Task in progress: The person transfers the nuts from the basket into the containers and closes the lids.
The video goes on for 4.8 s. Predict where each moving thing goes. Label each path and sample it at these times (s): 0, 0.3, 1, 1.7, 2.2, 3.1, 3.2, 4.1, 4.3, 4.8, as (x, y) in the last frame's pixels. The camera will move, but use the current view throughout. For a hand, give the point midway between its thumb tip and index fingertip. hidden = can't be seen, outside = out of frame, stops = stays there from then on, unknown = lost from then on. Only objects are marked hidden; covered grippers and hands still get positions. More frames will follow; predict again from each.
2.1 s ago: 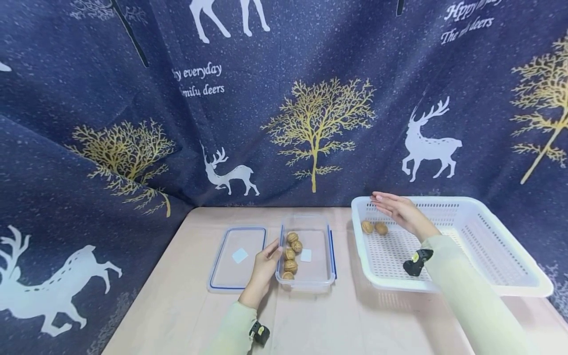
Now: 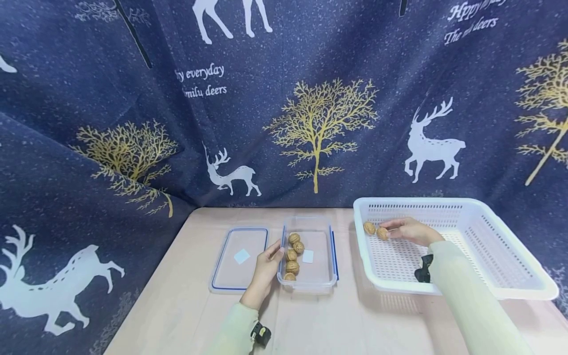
brown walnut: (382, 234) (383, 229) (385, 220) (376, 208) (364, 200) (332, 201) (328, 204) (305, 221) (304, 225) (298, 236)
right hand: (384, 233) (385, 229) (388, 218) (380, 206) (367, 199) (335, 199) (331, 201) (307, 219) (305, 223) (300, 235)

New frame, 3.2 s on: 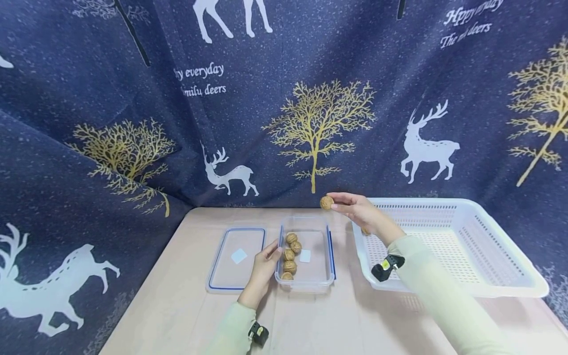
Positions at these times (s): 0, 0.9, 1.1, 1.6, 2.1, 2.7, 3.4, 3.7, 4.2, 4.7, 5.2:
brown walnut: (327, 203) (303, 220) (302, 225) (297, 235) (296, 246) (296, 252) (300, 251) (300, 250) (300, 255) (308, 255) (308, 255)
right hand: (329, 201) (305, 219) (303, 223) (298, 234) (296, 245) (297, 251) (302, 252) (302, 252) (303, 245) (302, 228) (309, 209)

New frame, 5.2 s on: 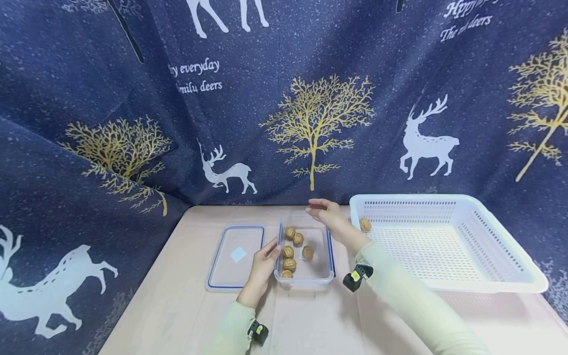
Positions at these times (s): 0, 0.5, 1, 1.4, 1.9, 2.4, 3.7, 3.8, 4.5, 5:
brown walnut: (365, 226) (365, 226) (365, 226) (365, 226) (365, 226) (365, 226) (367, 228) (367, 228) (367, 223) (365, 213)
right hand: (308, 207) (325, 192) (346, 185) (360, 187) (367, 193) (366, 205) (368, 229) (368, 229) (369, 223) (367, 213)

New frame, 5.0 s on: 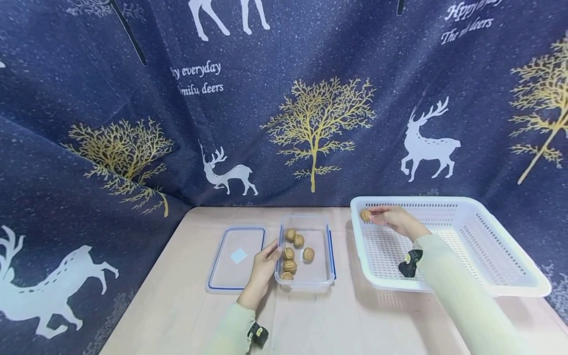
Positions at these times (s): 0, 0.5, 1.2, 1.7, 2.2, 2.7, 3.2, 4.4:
brown walnut: (366, 215) (365, 206) (363, 195) (353, 190) (335, 193) (315, 204) (300, 218) (296, 243)
right hand: (368, 215) (368, 205) (367, 194) (357, 189) (338, 192) (318, 203) (303, 218) (298, 244)

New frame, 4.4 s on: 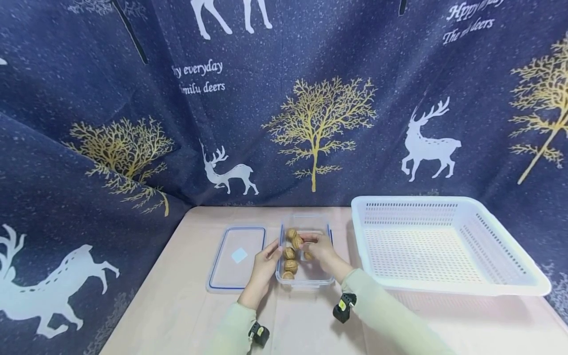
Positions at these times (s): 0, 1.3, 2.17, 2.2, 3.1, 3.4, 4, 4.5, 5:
clear plastic lid with blue rim: (238, 258) (238, 258) (238, 258) (238, 258) (241, 257) (241, 257) (239, 257) (239, 244) (245, 231)
left hand: (279, 245) (279, 246) (254, 230) (253, 230) (226, 246) (222, 251) (219, 252) (216, 241) (219, 230)
right hand: (299, 244) (299, 239) (282, 234) (281, 234) (247, 266) (250, 269) (250, 270) (249, 258) (260, 244)

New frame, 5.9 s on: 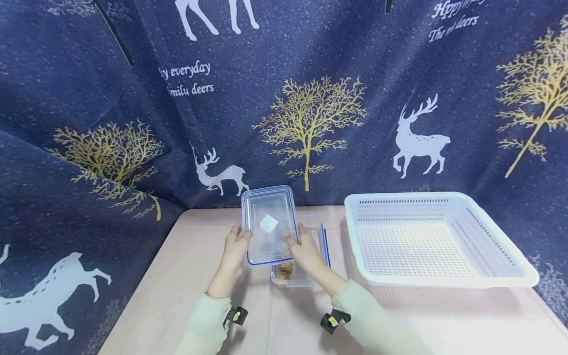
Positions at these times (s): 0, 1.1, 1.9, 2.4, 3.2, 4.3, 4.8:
clear plastic lid with blue rim: (270, 226) (290, 216) (291, 206) (292, 211) (295, 229) (298, 246) (298, 246)
left hand: (242, 227) (262, 219) (261, 216) (258, 222) (266, 226) (275, 241) unknown
right hand: (292, 229) (317, 209) (323, 202) (325, 202) (320, 220) (320, 236) (321, 239)

